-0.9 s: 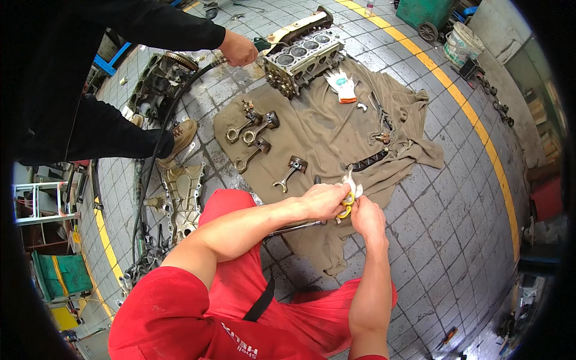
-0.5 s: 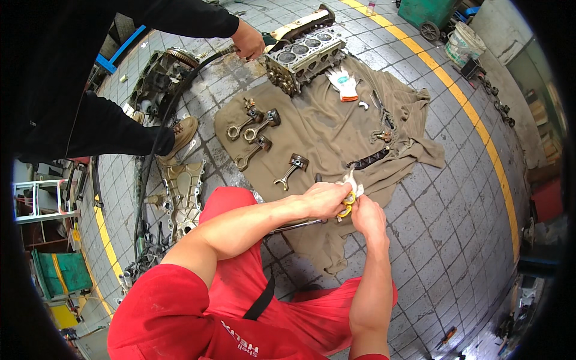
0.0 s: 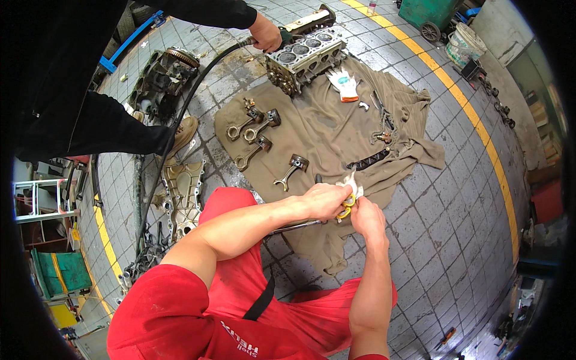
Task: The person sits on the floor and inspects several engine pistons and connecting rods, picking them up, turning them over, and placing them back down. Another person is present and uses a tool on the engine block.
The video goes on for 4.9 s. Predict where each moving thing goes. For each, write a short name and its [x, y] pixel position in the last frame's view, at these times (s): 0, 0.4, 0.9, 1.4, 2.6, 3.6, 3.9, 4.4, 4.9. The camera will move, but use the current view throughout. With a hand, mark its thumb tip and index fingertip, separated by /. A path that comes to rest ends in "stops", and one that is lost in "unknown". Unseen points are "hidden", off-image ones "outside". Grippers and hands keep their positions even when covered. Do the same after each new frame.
white work gloves with yellow cuffs: [350, 196] [350, 197] [348, 195] [351, 176] [350, 174] [349, 177] [337, 170] [326, 191] [326, 191]
left hand: [342, 207]/[342, 196] [342, 208]/[343, 198] [343, 208]/[343, 197] [348, 184]/[340, 176] [348, 181]/[349, 175] [347, 184]/[340, 178] [338, 184]/[330, 171] [317, 172]/[344, 200] [271, 254]/[290, 272]
right hand: [355, 204]/[359, 207] [355, 204]/[358, 207] [353, 205]/[357, 208] [361, 183]/[362, 192] [348, 182]/[351, 196] [358, 184]/[359, 188] [373, 178]/[376, 187] [394, 217]/[371, 213] [301, 284]/[293, 274]

